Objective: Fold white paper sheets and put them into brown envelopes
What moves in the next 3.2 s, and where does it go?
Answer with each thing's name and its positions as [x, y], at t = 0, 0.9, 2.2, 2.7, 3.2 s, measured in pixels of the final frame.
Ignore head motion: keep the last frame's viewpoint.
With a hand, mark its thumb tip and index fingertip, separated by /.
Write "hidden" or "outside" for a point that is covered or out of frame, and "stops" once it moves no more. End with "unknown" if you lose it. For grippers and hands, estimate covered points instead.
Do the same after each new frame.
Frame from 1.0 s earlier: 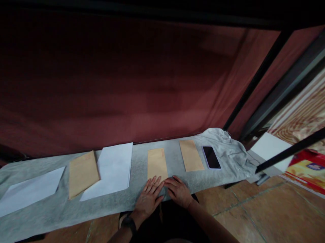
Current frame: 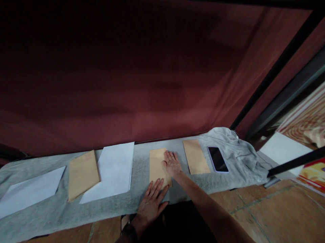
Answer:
left hand: [166, 202]/[169, 187] [168, 163]/[167, 154] [166, 202]/[168, 186] [166, 203]/[168, 187] [162, 206]/[163, 191]
right hand: [163, 163]/[163, 155] [169, 195]/[163, 187] [165, 170]/[164, 161] [165, 178]/[163, 168] [172, 197]/[167, 187]

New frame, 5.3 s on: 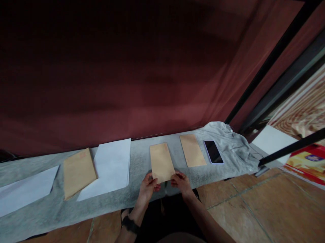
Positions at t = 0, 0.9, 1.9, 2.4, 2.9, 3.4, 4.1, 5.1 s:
left hand: [161, 177]/[157, 175] [171, 162]/[170, 153] [167, 167]/[167, 158] [167, 186]/[168, 172] [169, 195]/[172, 181] [168, 195]/[172, 181] [167, 199]/[170, 183] [171, 163]/[169, 152]
right hand: [171, 174]/[173, 174] [168, 191]/[164, 180] [169, 189]/[165, 179] [167, 175]/[164, 168] [165, 162]/[165, 154] [168, 169]/[165, 160] [173, 185]/[167, 177] [176, 190]/[169, 182]

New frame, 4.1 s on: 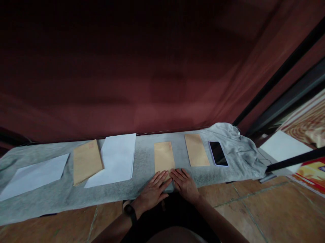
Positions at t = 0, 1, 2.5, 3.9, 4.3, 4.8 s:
left hand: [168, 195]/[172, 181] [174, 160]/[172, 150] [160, 183]/[166, 175] unknown
right hand: [175, 182]/[169, 174] [177, 187]/[171, 179] [179, 182]/[176, 173] [171, 175]/[171, 181] [173, 178]/[174, 183] [173, 177]/[172, 182]

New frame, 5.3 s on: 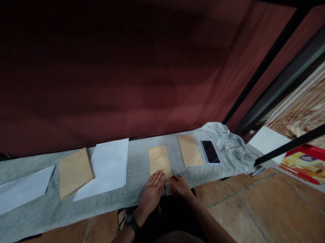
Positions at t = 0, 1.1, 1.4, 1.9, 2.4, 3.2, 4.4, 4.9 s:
left hand: [160, 185]/[166, 175] [155, 184]/[150, 176] [154, 184]/[151, 177] [160, 178]/[158, 175] [165, 180]/[163, 176] [155, 182]/[153, 178] [169, 165]/[167, 155] [167, 191]/[169, 176]
right hand: [170, 179]/[169, 187] [165, 164]/[165, 156] [161, 189]/[159, 177] [164, 184]/[164, 171] [172, 171]/[163, 172] [166, 190]/[163, 178] [172, 189]/[166, 180] [172, 191]/[168, 179]

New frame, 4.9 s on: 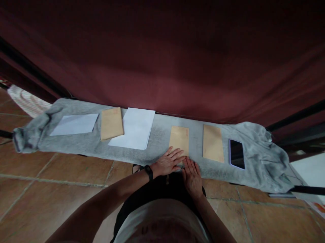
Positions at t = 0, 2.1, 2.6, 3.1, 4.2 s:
brown envelope: [179, 144] [220, 139] [218, 141] [216, 142] [214, 141]
left hand: [180, 169]/[185, 158] [169, 154]/[172, 152] stops
right hand: [184, 171]/[184, 160] [217, 153]/[216, 157] unknown

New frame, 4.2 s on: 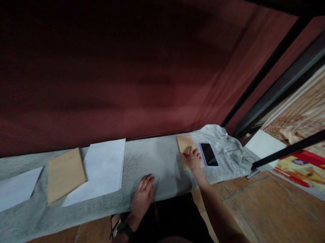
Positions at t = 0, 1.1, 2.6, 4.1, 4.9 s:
white paper sheet: [101, 169] [99, 170] [143, 177] [152, 165] [153, 165]
left hand: [150, 186]/[155, 179] [127, 184]/[118, 177] [164, 190]/[168, 183] [150, 176]/[146, 166] [151, 156]/[150, 148]
right hand: [182, 155]/[192, 147] [165, 177]/[165, 167] [169, 171]/[164, 169] [158, 174]/[158, 164] [152, 154]/[152, 147]

